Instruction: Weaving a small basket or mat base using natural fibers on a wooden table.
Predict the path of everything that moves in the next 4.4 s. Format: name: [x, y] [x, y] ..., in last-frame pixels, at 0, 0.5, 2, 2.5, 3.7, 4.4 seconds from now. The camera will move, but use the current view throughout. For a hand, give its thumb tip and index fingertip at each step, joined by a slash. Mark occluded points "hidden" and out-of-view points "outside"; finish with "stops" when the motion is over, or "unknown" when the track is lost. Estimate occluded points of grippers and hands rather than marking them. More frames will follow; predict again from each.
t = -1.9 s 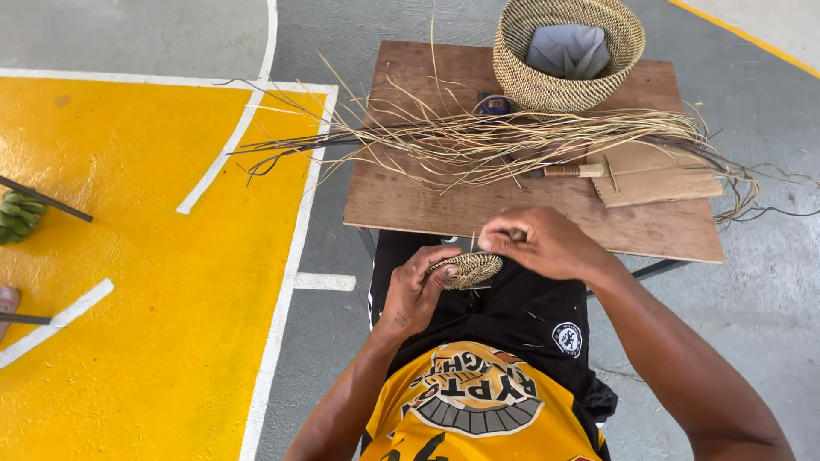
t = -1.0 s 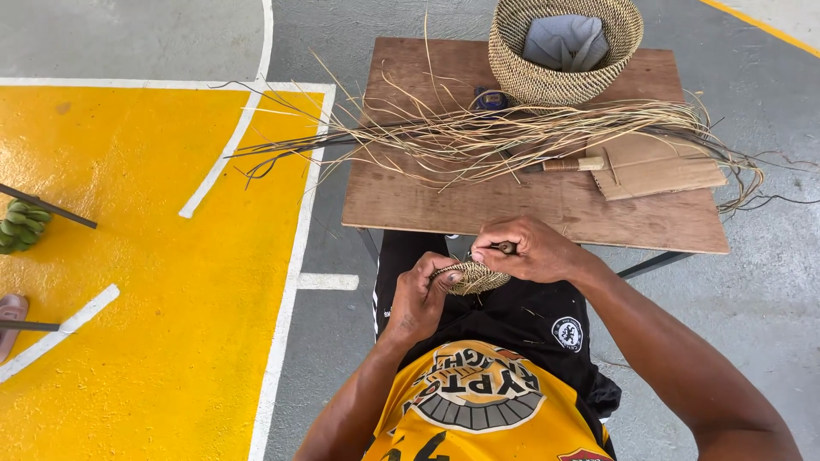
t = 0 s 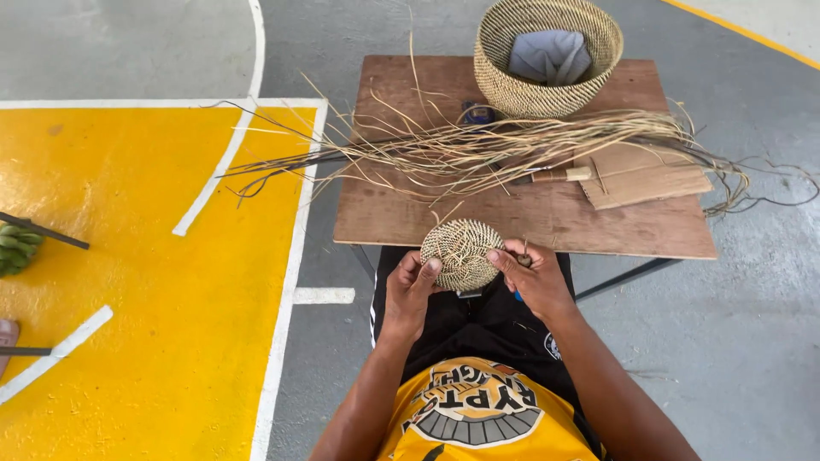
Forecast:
small round woven base: [463, 255] [470, 262] [464, 265] [467, 259] [483, 274] [492, 299]
blue-handled awl: [521, 271] [526, 281] [518, 288] [521, 287] [558, 239] [533, 269]
left hand: [435, 260]/[441, 258] [449, 277]/[446, 280] [438, 269]/[445, 270] [436, 263]/[450, 263] [463, 263]/[465, 248] [470, 280]/[479, 267]
right hand: [491, 256]/[487, 255] [511, 259]/[502, 256] [493, 271]/[495, 278] [499, 261]/[506, 275] [523, 228]/[518, 215] [503, 266]/[498, 258]

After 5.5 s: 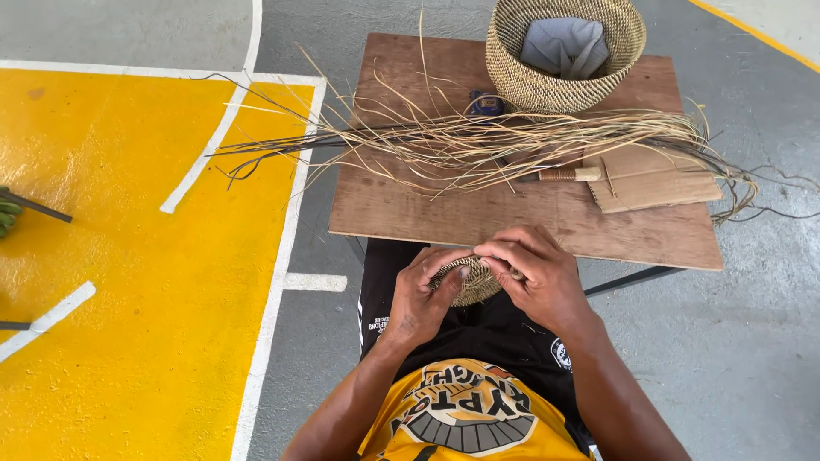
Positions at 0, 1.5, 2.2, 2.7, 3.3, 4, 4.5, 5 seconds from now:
small round woven base: [471, 278] [471, 278] [453, 241] [457, 244] [467, 232] [407, 232] [420, 272] [420, 258]
blue-handled awl: [516, 273] [506, 281] [478, 356] [477, 276] [483, 297] [487, 310] [579, 199] [558, 200]
wooden-handled knife: [560, 174] [560, 174] [560, 174] [560, 174] [560, 174] [560, 174] [560, 174] [553, 200]
left hand: [465, 272]/[471, 252] [468, 270]/[462, 264] [445, 239]/[436, 234] [455, 249]/[448, 237] [463, 254]/[458, 242] [404, 235]/[395, 229] [405, 258]/[407, 255] [408, 239]/[406, 233]
right hand: [482, 265]/[479, 251] [480, 262]/[479, 257] [455, 355]/[452, 327] [479, 279]/[469, 255] [484, 280]/[469, 258] [480, 295]/[458, 270] [560, 192]/[551, 184] [558, 213]/[565, 199]

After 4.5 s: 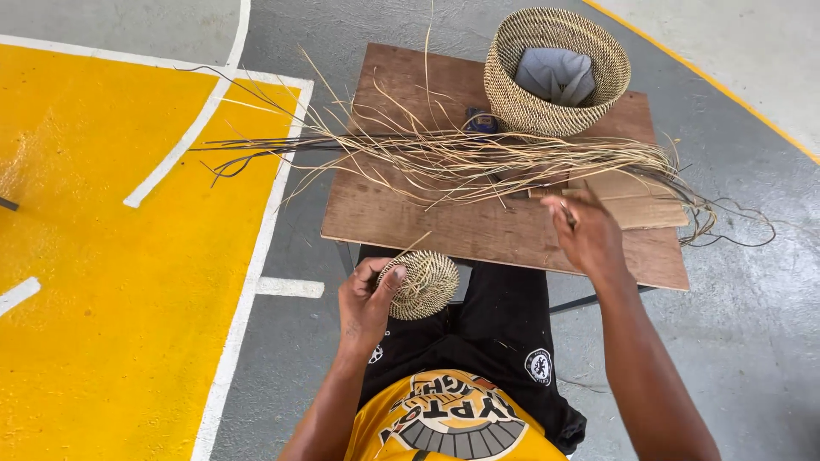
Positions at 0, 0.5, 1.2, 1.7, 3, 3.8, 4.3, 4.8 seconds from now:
small round woven base: [418, 284] [419, 270] [441, 340] [448, 346] [443, 326] stops
blue-handled awl: [569, 218] [548, 218] [521, 191] [502, 193] [568, 254] [639, 279] [535, 212] [591, 188]
wooden-handled knife: [546, 192] [544, 217] [517, 184] [498, 190] [567, 249] [691, 263] [639, 220] [598, 185]
single fiber strand: hidden hidden hidden hidden [492, 219] [488, 198] [484, 183] [352, 212]
left hand: [402, 270]/[403, 267] [406, 251]/[403, 245] [440, 300]/[440, 306] [457, 307]/[454, 310] [445, 176]/[455, 177] [396, 193]/[392, 215] [419, 189]/[433, 193] [202, 231]/[222, 239]
right hand: [551, 211]/[543, 202] [548, 231]/[555, 218] [504, 202]/[520, 200] [491, 201]/[498, 190] [544, 261]/[543, 250] [690, 250]/[691, 265] [510, 212]/[512, 206] [568, 182]/[574, 183]

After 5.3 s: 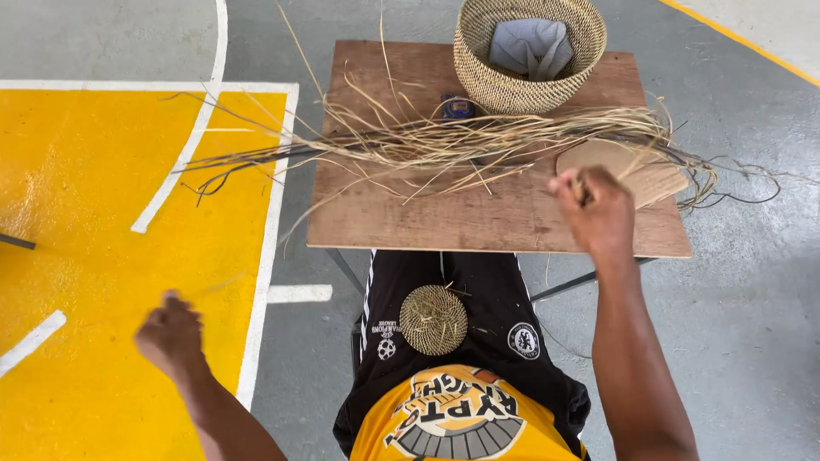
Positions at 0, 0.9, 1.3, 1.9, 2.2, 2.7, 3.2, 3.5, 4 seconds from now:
blue-handled awl: [582, 191] [506, 268] [519, 274] [542, 286] [541, 284] [541, 276] stops
wooden-handled knife: [582, 190] [505, 265] [543, 266] [512, 286] [510, 282] [512, 275] [509, 278] stops
single fiber strand: [231, 282] [429, 285] [450, 265] [466, 291] [478, 277] [468, 275] [466, 269] [475, 290] [474, 293]
left hand: [170, 295]/[190, 311] [424, 294]/[426, 289] [459, 258]/[468, 263] [472, 272]/[475, 297] [483, 281]/[481, 283] [469, 283]/[468, 278] [458, 272]/[467, 286] [468, 285]/[475, 302] [465, 289]/[472, 307]
right hand: [560, 181]/[568, 183] [483, 277]/[488, 274] [539, 245]/[521, 239] [503, 285]/[497, 269] [502, 281]/[497, 264] [505, 273]/[502, 259] [499, 272]/[483, 253] [497, 281]/[492, 264] [502, 281]/[492, 269]

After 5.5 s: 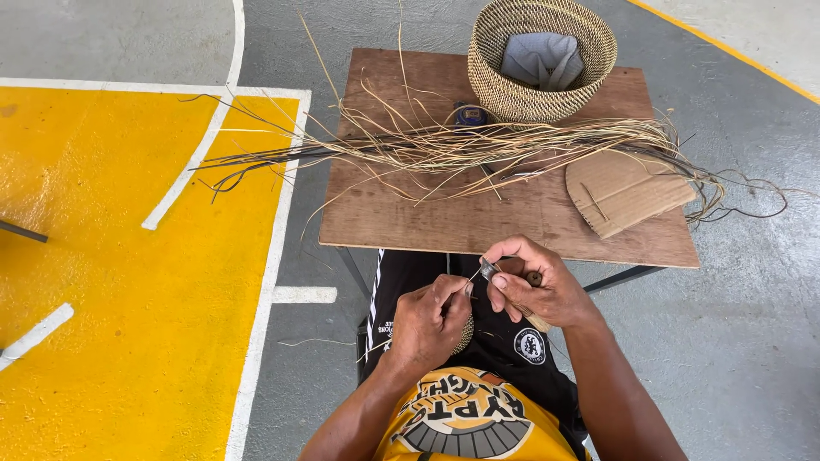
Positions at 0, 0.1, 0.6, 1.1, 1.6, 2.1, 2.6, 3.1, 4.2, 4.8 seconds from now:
wooden-handled knife: [512, 295] [517, 296] [510, 296] [514, 295] [508, 309] [505, 259] [503, 210] stops
single fiber strand: [465, 284] [467, 283] [463, 282] [464, 283] [461, 277] [444, 280] [428, 274] [424, 275] [414, 239] [408, 250]
left hand: [464, 290]/[464, 283] [465, 290]/[464, 285] [459, 289]/[460, 283] [458, 292]/[457, 287] [461, 287]/[461, 294] [444, 286]/[442, 292] [429, 277]/[428, 283] [425, 280]/[425, 286] [417, 237]/[419, 240] [411, 248]/[413, 248]
right hand: [496, 275]/[487, 264] [500, 275]/[490, 264] [490, 275]/[480, 261] [496, 280]/[484, 267] [488, 278]/[475, 272] [484, 223]/[484, 214] [605, 123]/[591, 125] [629, 128]/[627, 127] [466, 137]/[469, 124] [581, 157]/[597, 113]

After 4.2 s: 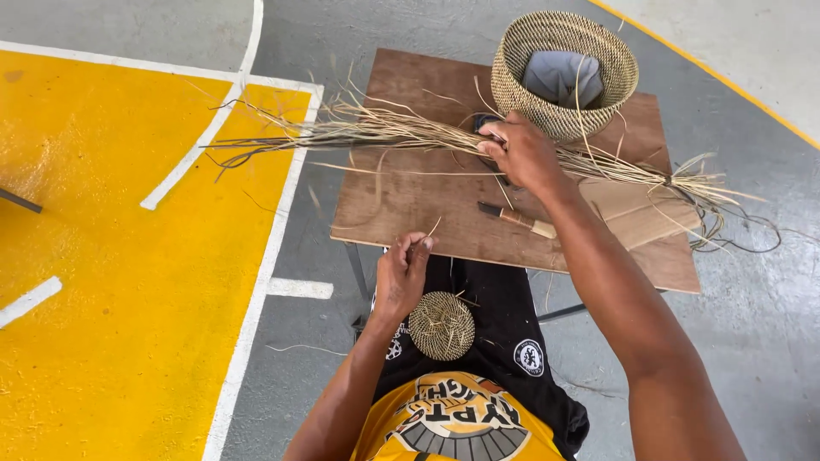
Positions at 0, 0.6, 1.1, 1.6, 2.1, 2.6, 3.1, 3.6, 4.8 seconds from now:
small round woven base: [441, 325] [441, 325] [441, 325] [441, 325] [441, 325] [441, 325] [451, 322] [469, 318] [475, 298]
blue-handled awl: hidden hidden hidden [571, 197] [526, 199] [557, 211] stops
bundle of long fibers: [493, 143] [498, 141] [491, 123] [501, 126] stops
single fiber strand: [424, 239] [417, 250] [432, 261] [436, 263] [444, 267] [396, 293] [508, 279] [472, 215] [427, 213]
left hand: [427, 238]/[428, 241] [421, 249]/[421, 248] [436, 265]/[437, 264] [439, 265]/[444, 264] [444, 268]/[450, 266] [458, 280]/[466, 271] [452, 287]/[445, 278] [467, 300]/[460, 292] [483, 283]/[478, 265]
right hand: [483, 142]/[486, 129] [595, 171]/[614, 129] [549, 149]/[569, 125] [540, 189]/[544, 169] [502, 202]/[505, 181] [485, 273]/[483, 289] [513, 283]/[499, 276] [510, 293]/[508, 281] [491, 279]/[498, 272]

